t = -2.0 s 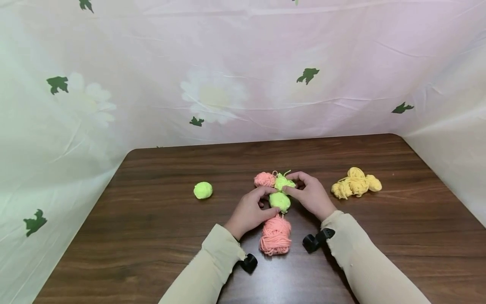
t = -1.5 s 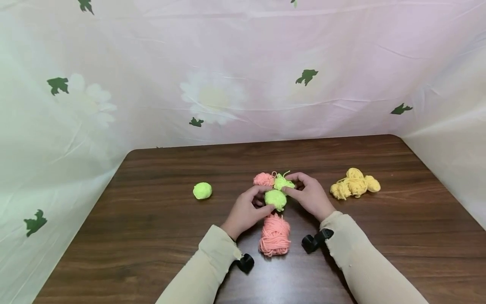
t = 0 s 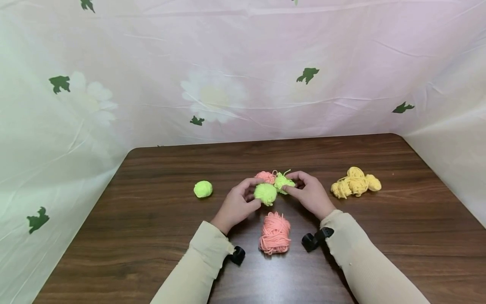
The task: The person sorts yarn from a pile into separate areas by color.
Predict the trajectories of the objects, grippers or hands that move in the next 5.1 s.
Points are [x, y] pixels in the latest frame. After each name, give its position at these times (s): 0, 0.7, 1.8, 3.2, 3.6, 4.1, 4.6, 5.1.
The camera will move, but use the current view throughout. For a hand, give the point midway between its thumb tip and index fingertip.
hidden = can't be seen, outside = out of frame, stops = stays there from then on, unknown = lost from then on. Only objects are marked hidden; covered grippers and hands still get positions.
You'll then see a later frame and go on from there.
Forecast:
round neon green yarn ball: [266, 193] [258, 188] [248, 181] [226, 170] [219, 171] [214, 175] [216, 177] [217, 180]
left hand: [266, 192] [257, 187] [247, 181] [225, 170] [218, 172] [214, 175] [214, 178] [216, 180]

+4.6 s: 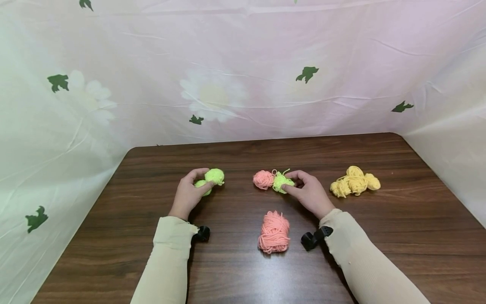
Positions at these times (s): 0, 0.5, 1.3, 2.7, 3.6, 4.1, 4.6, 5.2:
loosely wound neon green yarn: [283, 183] [283, 183] [283, 184] [285, 179] [274, 176] [261, 177] [251, 181] [242, 186]

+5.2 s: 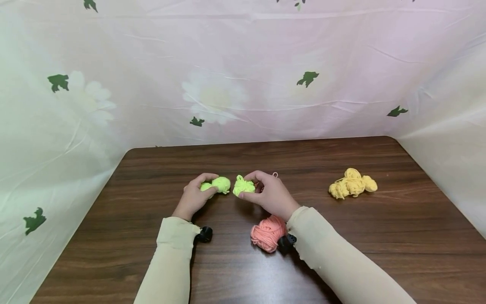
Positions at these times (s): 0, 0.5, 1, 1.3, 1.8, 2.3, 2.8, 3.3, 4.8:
round neon green yarn ball: [221, 185] [227, 185] [235, 185] [236, 186] [238, 185] stops
small neon green yarn ball: [207, 187] [212, 189] [220, 189] stops
loosely wound neon green yarn: [244, 187] [237, 192] [238, 196] [237, 199] [236, 199] [236, 199] [242, 196] stops
left hand: [220, 183] [226, 183] [234, 185] [235, 185] [235, 186] [235, 184] [236, 181] [240, 179] [263, 197]
right hand: [244, 189] [240, 195] [239, 199] [239, 204] [241, 205] [242, 205] [249, 199] [255, 192] [269, 180]

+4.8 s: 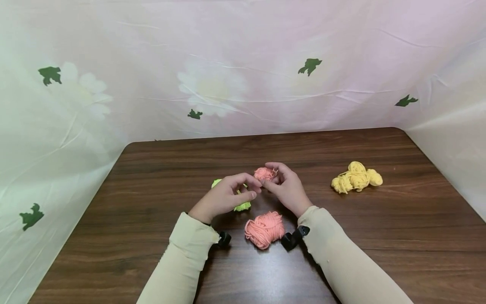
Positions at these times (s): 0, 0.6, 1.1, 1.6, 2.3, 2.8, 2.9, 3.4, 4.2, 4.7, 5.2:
small pink yarn ball: [264, 176] [263, 177] [261, 178] [260, 178] [261, 178] [261, 181] [261, 182] [262, 178] [271, 170] [279, 167] [284, 167]
left hand: [262, 193] [269, 211] [269, 222] [272, 228] stops
right hand: [269, 175] [267, 177] [268, 180] [269, 182] [270, 184] [271, 182] [271, 182] [274, 178] [284, 170] [292, 166] [297, 166]

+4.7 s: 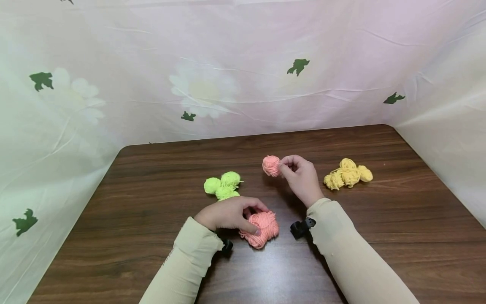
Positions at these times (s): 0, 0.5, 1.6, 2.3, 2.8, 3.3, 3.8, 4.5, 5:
small pink yarn ball: [271, 165] [277, 166] [283, 176] [287, 181] stops
large pink yarn bundle: [260, 229] [260, 229] [260, 228] [260, 228] [261, 227] [261, 222] [264, 216] [270, 200] [274, 204]
left hand: [267, 226] [266, 225] [265, 224] [265, 224] [263, 223] [264, 219] [265, 212] [269, 197] [274, 200]
right hand: [284, 165] [289, 164] [292, 171] [292, 165] [290, 168] stops

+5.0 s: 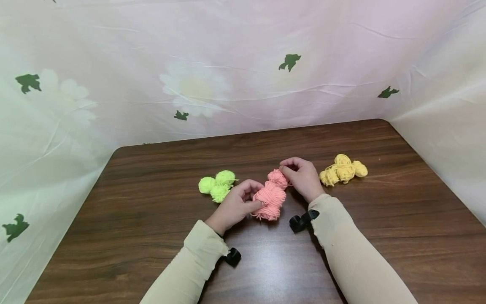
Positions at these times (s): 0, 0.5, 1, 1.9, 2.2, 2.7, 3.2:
large pink yarn bundle: [269, 202] [265, 194] [262, 188] [267, 183] [268, 183] [272, 179] [275, 181]
left hand: [268, 198] [264, 193] [260, 190] [267, 182] [266, 181] [270, 181] [276, 183]

